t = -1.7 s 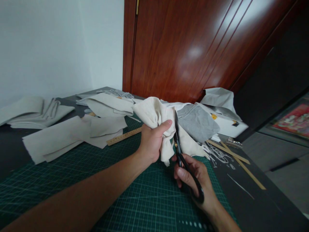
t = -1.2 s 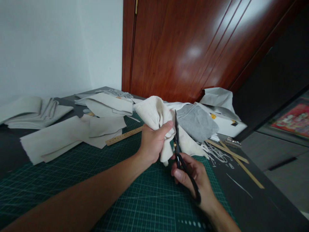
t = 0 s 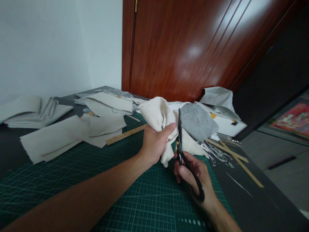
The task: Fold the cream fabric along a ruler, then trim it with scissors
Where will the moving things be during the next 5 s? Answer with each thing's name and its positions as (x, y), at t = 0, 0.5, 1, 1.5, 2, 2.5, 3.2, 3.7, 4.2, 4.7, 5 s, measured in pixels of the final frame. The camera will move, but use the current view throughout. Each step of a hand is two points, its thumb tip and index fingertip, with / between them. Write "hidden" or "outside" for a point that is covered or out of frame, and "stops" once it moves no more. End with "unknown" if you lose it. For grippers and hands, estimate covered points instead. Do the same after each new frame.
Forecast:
left hand: (178, 124)/(173, 123) (178, 124)/(174, 122) (179, 124)/(175, 127) (179, 125)/(174, 124) (180, 125)/(175, 124) (180, 125)/(175, 122) (180, 126)/(173, 122) (178, 125)/(172, 121) (174, 119)/(168, 118) (174, 121)/(170, 121) (175, 122)/(170, 121)
right hand: (175, 168)/(172, 159) (176, 169)/(172, 160) (175, 168)/(174, 160) (172, 171)/(175, 162) (171, 170)/(175, 161) (170, 169)/(175, 161) (169, 169)/(173, 160) (172, 170)/(174, 158) (166, 173)/(170, 163) (169, 171)/(171, 162) (171, 170)/(172, 161)

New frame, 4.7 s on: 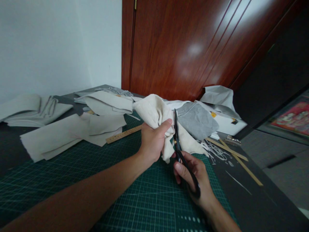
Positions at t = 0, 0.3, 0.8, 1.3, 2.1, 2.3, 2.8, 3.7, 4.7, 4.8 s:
cream fabric piece: (158, 115) (159, 116) (159, 116) (161, 119) (161, 119) (161, 119) (160, 119) (162, 121) stops
left hand: (174, 119)/(169, 119) (175, 121)/(170, 119) (175, 122)/(170, 120) (178, 124)/(172, 120) (179, 124)/(174, 119) (180, 123)/(172, 118) (178, 122)/(172, 121) (179, 124)/(173, 121) stops

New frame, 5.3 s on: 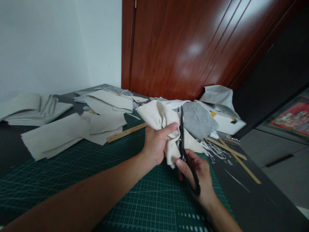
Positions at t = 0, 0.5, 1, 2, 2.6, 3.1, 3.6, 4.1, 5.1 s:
cream fabric piece: (162, 119) (159, 116) (157, 112) (154, 111) (152, 111) (158, 117) (159, 117) (161, 119) (162, 119)
black tailor scissors: (182, 149) (180, 150) (178, 151) (177, 153) (177, 152) (180, 149) stops
left hand: (180, 123)/(173, 119) (178, 121)/(169, 117) (175, 119)/(168, 116) (172, 115)/(165, 112) (171, 117)/(162, 112) (177, 123)/(167, 115) (177, 124)/(170, 121) (179, 126)/(174, 119) (179, 127)/(173, 120)

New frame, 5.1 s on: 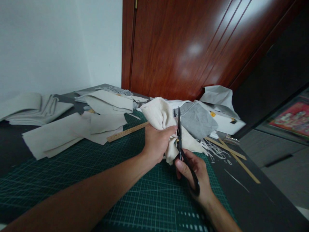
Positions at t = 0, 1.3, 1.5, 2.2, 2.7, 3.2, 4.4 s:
cream fabric piece: (162, 119) (162, 119) (162, 119) (162, 119) (162, 119) (162, 119) (171, 131)
black tailor scissors: (181, 149) (181, 149) (181, 149) (181, 149) (181, 149) (183, 148) (205, 137)
right hand: (170, 164)/(173, 158) (170, 161)/(173, 160) (170, 162)/(173, 160) (170, 160)/(174, 162) (170, 159)/(174, 162) (170, 158)/(175, 157) (187, 148)/(193, 143)

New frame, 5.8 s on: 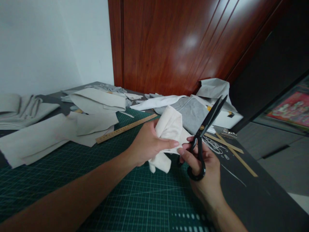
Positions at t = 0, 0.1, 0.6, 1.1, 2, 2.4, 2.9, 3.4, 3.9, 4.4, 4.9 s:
cream fabric piece: (168, 132) (169, 133) (171, 137) (170, 137) (158, 118) (152, 110) (154, 108) (158, 113) (155, 108) (143, 101) (143, 100)
black tailor scissors: (198, 135) (200, 134) (200, 135) (198, 135) (187, 137) (172, 148) (171, 150) (171, 149) (170, 150) stops
left hand: (183, 143)/(176, 131) (182, 144)/(177, 133) (185, 155)/(182, 134) (186, 154)/(184, 137) (174, 131)/(166, 120) (171, 124)/(162, 114) (163, 118)/(153, 98) (166, 119)/(159, 105) (163, 118)/(154, 102) (158, 107)/(148, 101) (156, 108)/(147, 103)
right hand: (179, 148)/(186, 140) (180, 147)/(188, 140) (180, 146)/(189, 139) (179, 147)/(188, 140) (175, 150)/(177, 147) (165, 175)/(162, 155) (163, 178)/(163, 154) (161, 174)/(162, 155) (156, 176)/(163, 157) (153, 178)/(162, 161) (153, 183)/(162, 165)

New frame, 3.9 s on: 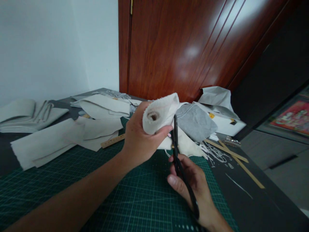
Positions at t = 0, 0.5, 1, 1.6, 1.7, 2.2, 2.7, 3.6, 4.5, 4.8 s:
cream fabric piece: (161, 115) (151, 109) (150, 108) (149, 107) (149, 107) (149, 108) (149, 108) (157, 115) stops
left hand: (169, 125)/(161, 110) (164, 115)/(155, 109) (163, 115)/(154, 110) (163, 115)/(153, 108) (162, 115)/(153, 108) (162, 116)/(153, 108) (163, 117)/(153, 110) (169, 125)/(161, 116) (171, 125)/(161, 116) (172, 125)/(162, 116)
right hand: (161, 182)/(168, 164) (158, 184)/(167, 167) (158, 189)/(167, 171) (161, 185)/(167, 172) (161, 186)/(167, 172) (160, 185)/(166, 172) (158, 190)/(166, 174) (163, 187)/(166, 168) (165, 182)/(168, 170) (164, 183)/(168, 171)

